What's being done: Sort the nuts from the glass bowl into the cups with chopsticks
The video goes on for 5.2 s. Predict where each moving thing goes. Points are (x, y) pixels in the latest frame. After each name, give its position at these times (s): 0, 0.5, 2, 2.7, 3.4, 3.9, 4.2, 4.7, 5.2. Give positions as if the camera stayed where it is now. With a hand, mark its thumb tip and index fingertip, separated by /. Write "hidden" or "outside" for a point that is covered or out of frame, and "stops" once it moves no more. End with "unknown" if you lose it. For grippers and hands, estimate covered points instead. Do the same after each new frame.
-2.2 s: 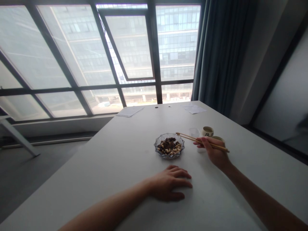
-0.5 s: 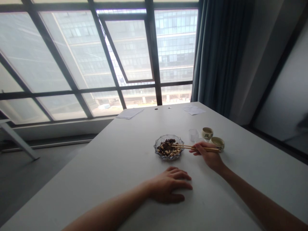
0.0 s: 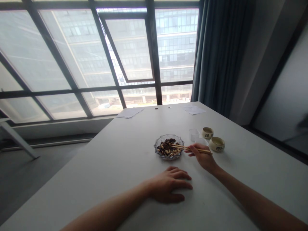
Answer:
pair of wooden chopsticks: (191, 149) (199, 142) (204, 145) (193, 147) (192, 148) (208, 138) (236, 131) (230, 133) (222, 135)
small dark nut: hidden hidden hidden hidden hidden (183, 130) (207, 121) (205, 126) hidden
right hand: (189, 145)/(188, 149) (198, 137)/(196, 142) (201, 139)/(199, 144) (191, 142)/(190, 147) (190, 145)/(188, 148) (207, 133)/(205, 137) (237, 124)/(232, 130) (231, 127)/(227, 132) (220, 130)/(218, 132)

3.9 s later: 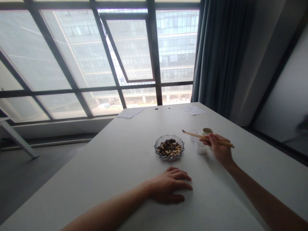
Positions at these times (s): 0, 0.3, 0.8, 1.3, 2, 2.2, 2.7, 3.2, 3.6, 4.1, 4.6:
pair of wooden chopsticks: (208, 139) (236, 132) (231, 134) (222, 136) (197, 148) (192, 150) (191, 148) (216, 137) (232, 137) (211, 140) (192, 149)
small dark nut: (183, 131) (208, 122) (205, 126) hidden hidden hidden hidden hidden hidden hidden hidden
right hand: (208, 134)/(205, 137) (237, 125)/(232, 130) (232, 127)/(228, 133) (221, 131)/(218, 133) (197, 143)/(193, 146) (191, 146)/(188, 149) (191, 144)/(187, 147) (218, 131)/(214, 134) (232, 131)/(230, 134) (213, 135)/(209, 138) (193, 147)/(189, 149)

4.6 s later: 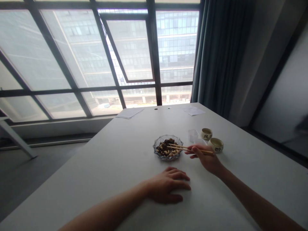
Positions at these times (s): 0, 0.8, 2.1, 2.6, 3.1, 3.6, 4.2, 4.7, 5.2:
pair of wooden chopsticks: (191, 150) (185, 150) (215, 136) (192, 150) (192, 150) (203, 144) (243, 138) (226, 136) (195, 151)
right hand: (191, 147)/(187, 149) (187, 146)/(182, 149) (219, 130)/(214, 134) (194, 144)/(190, 148) (192, 146)/(188, 150) (205, 137)/(200, 142) (243, 128)/(238, 136) (229, 129)/(223, 134) (194, 146)/(191, 151)

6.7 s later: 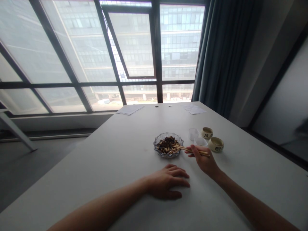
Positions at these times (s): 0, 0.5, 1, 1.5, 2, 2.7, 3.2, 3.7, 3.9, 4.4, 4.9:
pair of wooden chopsticks: (191, 150) (202, 144) (199, 147) (219, 137) (250, 140) (248, 136) (198, 148) (194, 146) (194, 145) (201, 140) (230, 138)
right hand: (190, 146)/(185, 148) (205, 135)/(199, 141) (198, 142)/(195, 145) (223, 128)/(215, 135) (251, 130)/(245, 137) (253, 126)/(244, 133) (196, 145)/(193, 150) (193, 142)/(190, 147) (192, 141)/(189, 144) (201, 135)/(197, 139) (230, 127)/(225, 134)

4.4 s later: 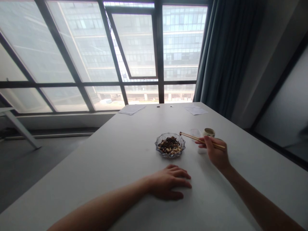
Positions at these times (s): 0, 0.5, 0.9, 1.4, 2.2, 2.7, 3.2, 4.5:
pair of wooden chopsticks: (203, 141) (233, 139) (221, 142) (196, 148) (192, 150) (194, 149) (218, 136) (194, 149)
right hand: (203, 135)/(199, 139) (233, 128)/(228, 135) (222, 134)/(217, 139) (196, 146)/(192, 148) (191, 145)/(189, 149) (195, 143)/(192, 148) (222, 130)/(217, 134) (197, 143)/(193, 148)

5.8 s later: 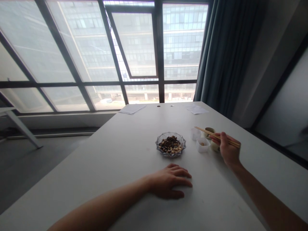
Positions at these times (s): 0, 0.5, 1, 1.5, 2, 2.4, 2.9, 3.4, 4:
pair of wooden chopsticks: (218, 137) (194, 148) (191, 149) (214, 136) (216, 136) (197, 147) (192, 150) (215, 136) (220, 135)
right hand: (221, 131)/(215, 135) (197, 144)/(192, 146) (194, 144)/(189, 147) (218, 131)/(212, 134) (220, 131)/(214, 134) (200, 142)/(195, 145) (194, 146)/(189, 149) (219, 131)/(213, 134) (223, 130)/(217, 133)

